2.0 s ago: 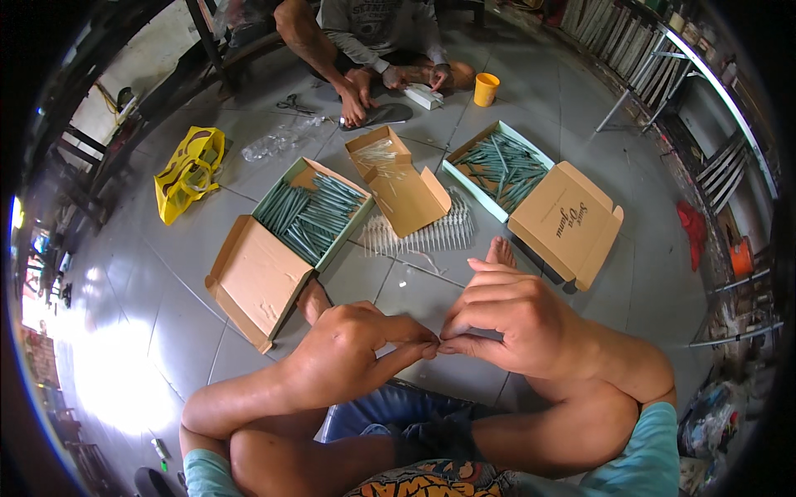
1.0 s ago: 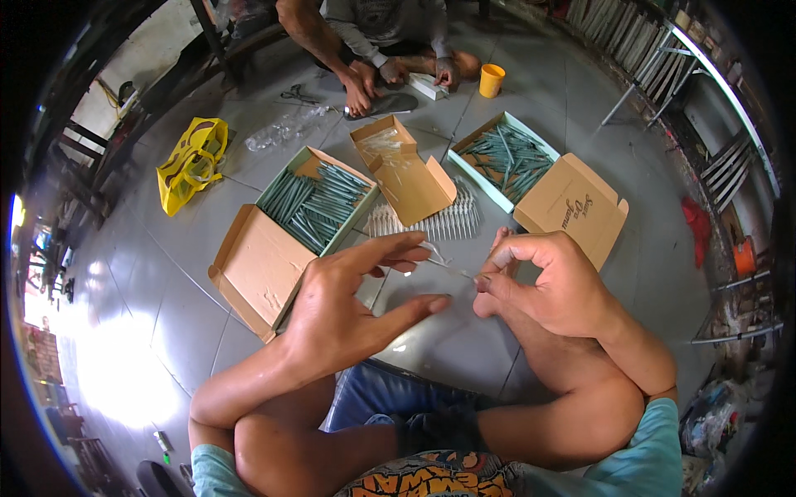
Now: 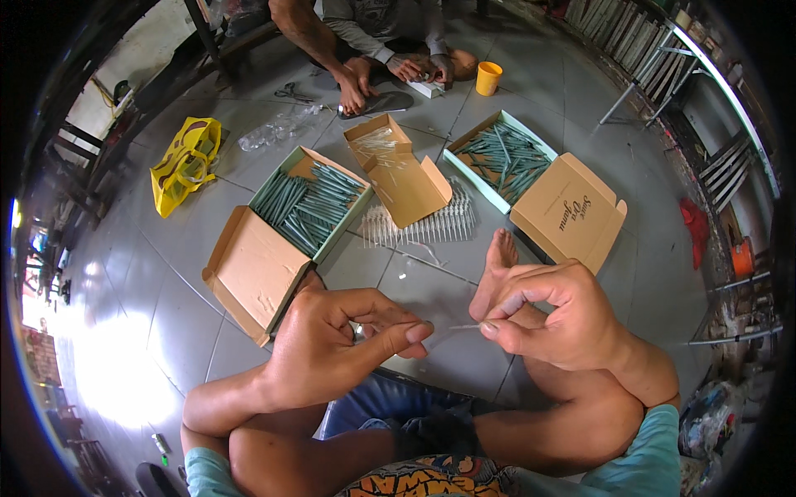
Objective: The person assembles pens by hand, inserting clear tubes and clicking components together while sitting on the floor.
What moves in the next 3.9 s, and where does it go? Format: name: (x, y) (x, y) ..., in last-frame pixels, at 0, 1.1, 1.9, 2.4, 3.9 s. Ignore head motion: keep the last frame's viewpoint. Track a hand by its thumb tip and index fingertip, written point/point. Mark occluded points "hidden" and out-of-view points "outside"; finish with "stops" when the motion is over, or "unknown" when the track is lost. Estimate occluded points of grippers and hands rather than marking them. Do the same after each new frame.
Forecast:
thin clear plastic sleeve: (455, 328) (473, 272) (417, 254) (412, 256) (439, 261)
left hand: (420, 334)/(412, 337) (330, 239)/(342, 248) (387, 238)/(426, 225) (397, 249)/(405, 245) (421, 254)/(434, 260)
right hand: (492, 332)/(498, 326) (506, 291)/(506, 290) (436, 255)/(424, 281) (444, 258)/(437, 246) (455, 257)/(442, 252)

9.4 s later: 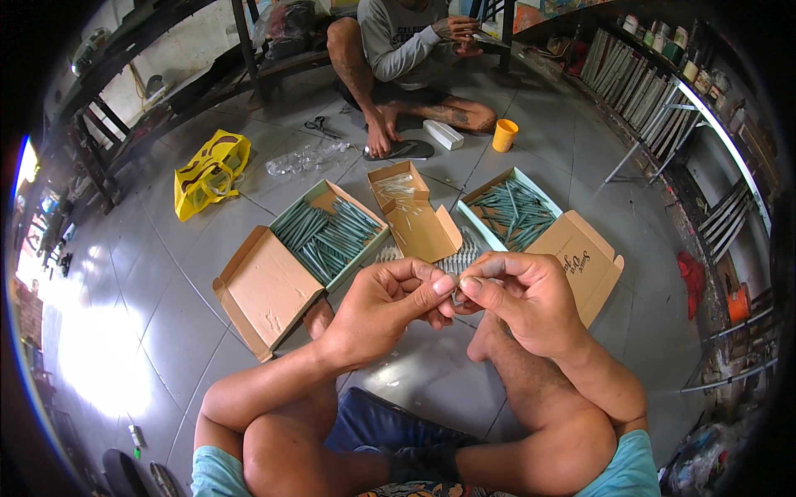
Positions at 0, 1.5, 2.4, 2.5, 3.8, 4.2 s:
thin clear plastic sleeve: (456, 288) (458, 265) (453, 266) (455, 264) (459, 258) (458, 254)
left hand: (444, 280)/(451, 291) (451, 279)/(451, 269) (447, 276)/(441, 266) (446, 275)/(441, 266) (432, 262)/(437, 261) (427, 258)/(435, 259)
right hand: (470, 284)/(458, 282) (474, 269)/(473, 261) (469, 274)/(473, 265) (471, 272)/(474, 264) (484, 259)/(488, 258) (490, 255)/(492, 256)

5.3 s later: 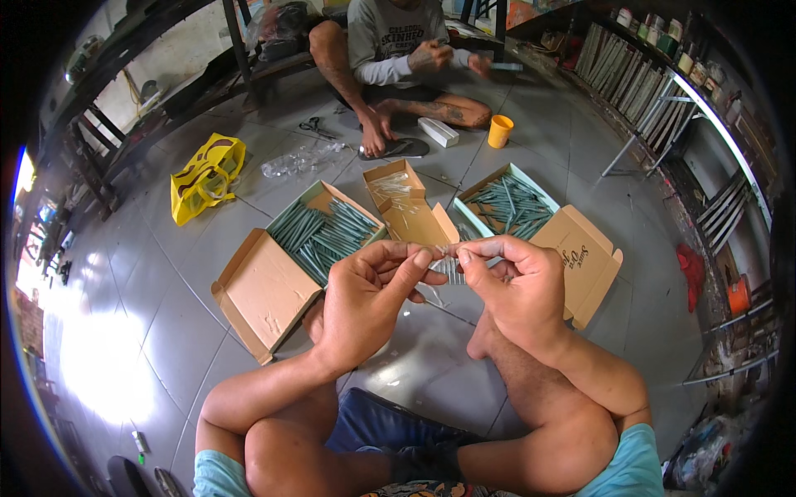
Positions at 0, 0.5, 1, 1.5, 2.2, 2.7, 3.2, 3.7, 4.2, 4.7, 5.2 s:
thin clear plastic sleeve: (444, 251) (441, 244) (445, 243) (438, 239) (437, 244) (438, 244) (432, 239) (429, 235) (431, 238) (429, 236) (423, 233)
left hand: (425, 253)/(429, 255) (417, 248)/(425, 251) (421, 250)/(426, 252) (423, 249)/(427, 247) (410, 254)/(430, 250) (411, 252)/(430, 253) (412, 250)/(426, 241) (415, 250)/(429, 238) (425, 247)/(430, 237) (420, 245)/(432, 242) (414, 242)/(426, 241)
right hand: (465, 259)/(463, 252) (476, 248)/(473, 245) (471, 250)/(467, 244) (463, 246)/(458, 239) (470, 242)/(464, 237) (474, 242)/(468, 238) (455, 258)/(453, 243) (445, 252)/(443, 234) (445, 249)/(442, 233) (445, 245)/(442, 233) (449, 240)/(446, 232)

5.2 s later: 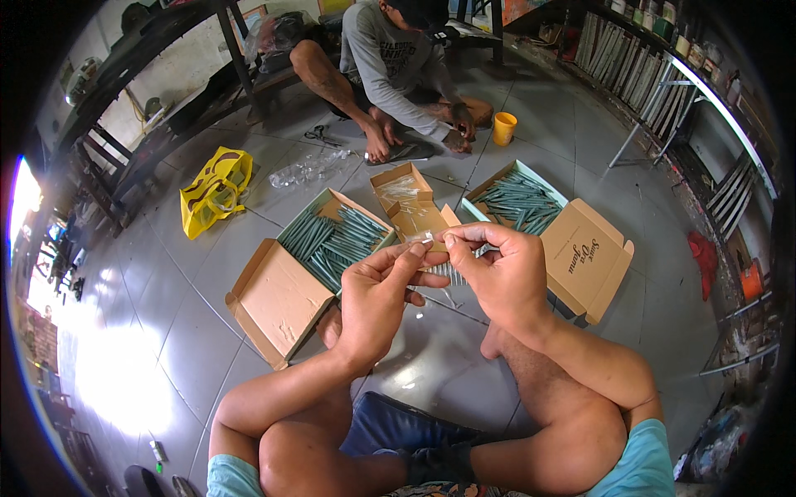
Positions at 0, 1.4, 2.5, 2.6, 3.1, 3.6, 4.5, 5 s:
left hand: (417, 246)/(430, 245) (420, 253)/(433, 258) (409, 256)/(421, 259) (410, 257)/(422, 259) (408, 255)/(422, 260) (407, 255)/(422, 261) (409, 240)/(424, 243) (419, 243)/(433, 244)
right hand: (452, 243)/(449, 235) (475, 231)/(470, 228) (501, 217)/(493, 217) (502, 217)/(494, 217) (508, 215)/(499, 216) (509, 213)/(502, 217) (491, 212)/(482, 218) (485, 216)/(476, 220)

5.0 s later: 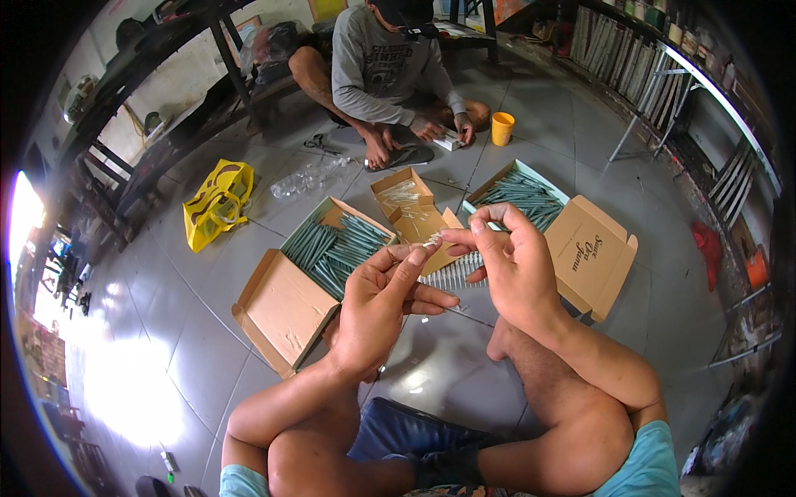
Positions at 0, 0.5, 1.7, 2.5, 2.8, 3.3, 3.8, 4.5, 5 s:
thin clear plastic sleeve: (434, 240) (431, 244) (413, 232) (416, 231) stops
left hand: (416, 250)/(431, 250) (414, 252)/(427, 255) (384, 243)/(405, 247) (380, 242)/(402, 243) (386, 243)/(405, 247) (384, 242)/(407, 241) (392, 244)/(408, 253) (399, 249)/(414, 255) (397, 244)/(414, 257)
right hand: (481, 220)/(473, 224) (471, 232)/(467, 231) (500, 208)/(486, 217) (515, 201)/(498, 210) (511, 203)/(491, 213) (512, 203)/(491, 211) (505, 208)/(485, 214) (494, 217)/(478, 222) (494, 210)/(480, 216)

